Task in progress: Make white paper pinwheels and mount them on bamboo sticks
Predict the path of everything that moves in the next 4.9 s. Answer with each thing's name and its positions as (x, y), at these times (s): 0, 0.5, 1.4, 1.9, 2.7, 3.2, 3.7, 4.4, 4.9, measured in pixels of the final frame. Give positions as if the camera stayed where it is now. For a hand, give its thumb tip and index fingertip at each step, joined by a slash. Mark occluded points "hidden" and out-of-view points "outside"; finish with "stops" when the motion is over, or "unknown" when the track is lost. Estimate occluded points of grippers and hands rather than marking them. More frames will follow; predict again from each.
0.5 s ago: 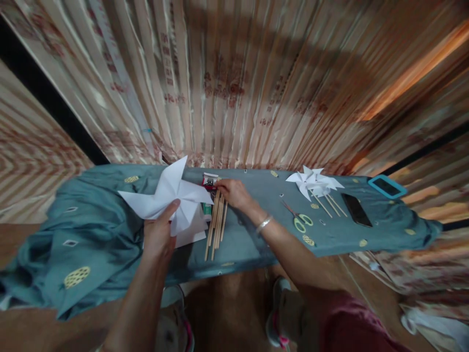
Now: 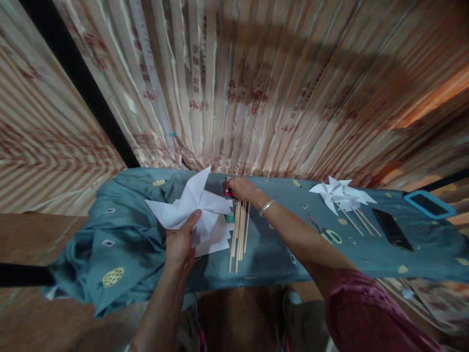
white paper pinwheel: (196, 207) (201, 206) (240, 206) (255, 207) (262, 206) (284, 214) (294, 220) stops
left hand: (201, 211)/(190, 203) (206, 209)/(196, 202) (249, 209)/(237, 203) (263, 210)/(248, 201) (270, 208)/(259, 203) (291, 216)/(280, 213) (301, 223)/(292, 217) (299, 225)/(290, 220) (297, 225)/(288, 220)
right hand: (233, 191)/(229, 194) (233, 185)/(229, 186) (273, 226)/(270, 226) (273, 233)/(267, 231) (294, 222)/(292, 219) (302, 225)/(302, 223) stops

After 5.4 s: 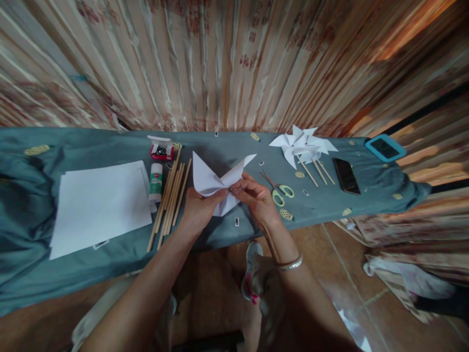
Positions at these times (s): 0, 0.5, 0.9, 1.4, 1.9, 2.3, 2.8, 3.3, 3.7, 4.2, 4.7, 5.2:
right hand: (232, 190)/(232, 190) (229, 190)/(230, 190) (229, 190)/(230, 190) (230, 192)/(242, 165) (232, 197)/(237, 176) (230, 195)/(236, 175) (228, 193)/(235, 173) (228, 192)/(234, 173) (227, 191)/(233, 184) stops

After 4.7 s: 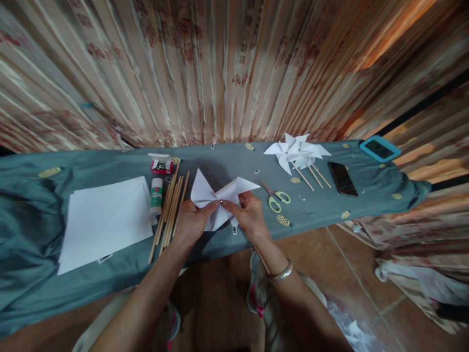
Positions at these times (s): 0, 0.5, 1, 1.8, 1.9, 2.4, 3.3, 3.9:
white paper pinwheel: (220, 200) (220, 201) (219, 198) (219, 200) (219, 200) (216, 201) (211, 207) (227, 203)
small metal thumbtack: (221, 201) (220, 202) (221, 199) (221, 201) (220, 201) (218, 203) (214, 210) (230, 205)
left hand: (219, 202)/(217, 202) (219, 202)/(217, 202) (221, 203)/(216, 197) (223, 203)/(215, 197) (222, 202)/(214, 197) (220, 204)/(213, 197) (215, 209)/(209, 200) (196, 210)/(198, 203)
right hand: (221, 202)/(227, 193) (222, 203)/(226, 194) (223, 201)/(228, 191) (223, 201)/(227, 193) (223, 201)/(227, 193) (221, 203)/(225, 193) (213, 208)/(219, 197) (230, 206)/(233, 196)

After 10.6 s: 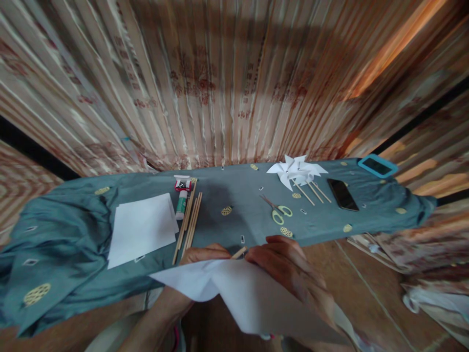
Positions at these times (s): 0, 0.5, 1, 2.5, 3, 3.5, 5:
white paper pinwheel: (240, 288) (240, 278) (230, 279) (222, 277) (222, 279) (224, 272) (228, 238)
bamboo stick: hidden hidden (227, 250) hidden hidden (229, 248) (201, 296)
right hand: (262, 283)/(246, 255) (266, 286)/(250, 256) (252, 289)/(241, 258) (243, 271)/(234, 252) (247, 276)/(236, 252) (245, 259)/(237, 246) (230, 238)/(228, 237)

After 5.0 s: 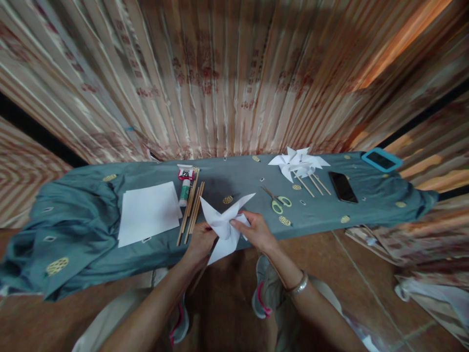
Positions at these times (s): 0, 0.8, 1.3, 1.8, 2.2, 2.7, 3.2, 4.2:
bamboo stick: (202, 272) (201, 273) (215, 267) (217, 265) (222, 264) stops
left hand: (232, 229)/(228, 227) (234, 229)/(230, 228) (229, 246)/(231, 248) (227, 247)/(230, 247) (229, 246)/(229, 248) (230, 245)/(231, 248) stops

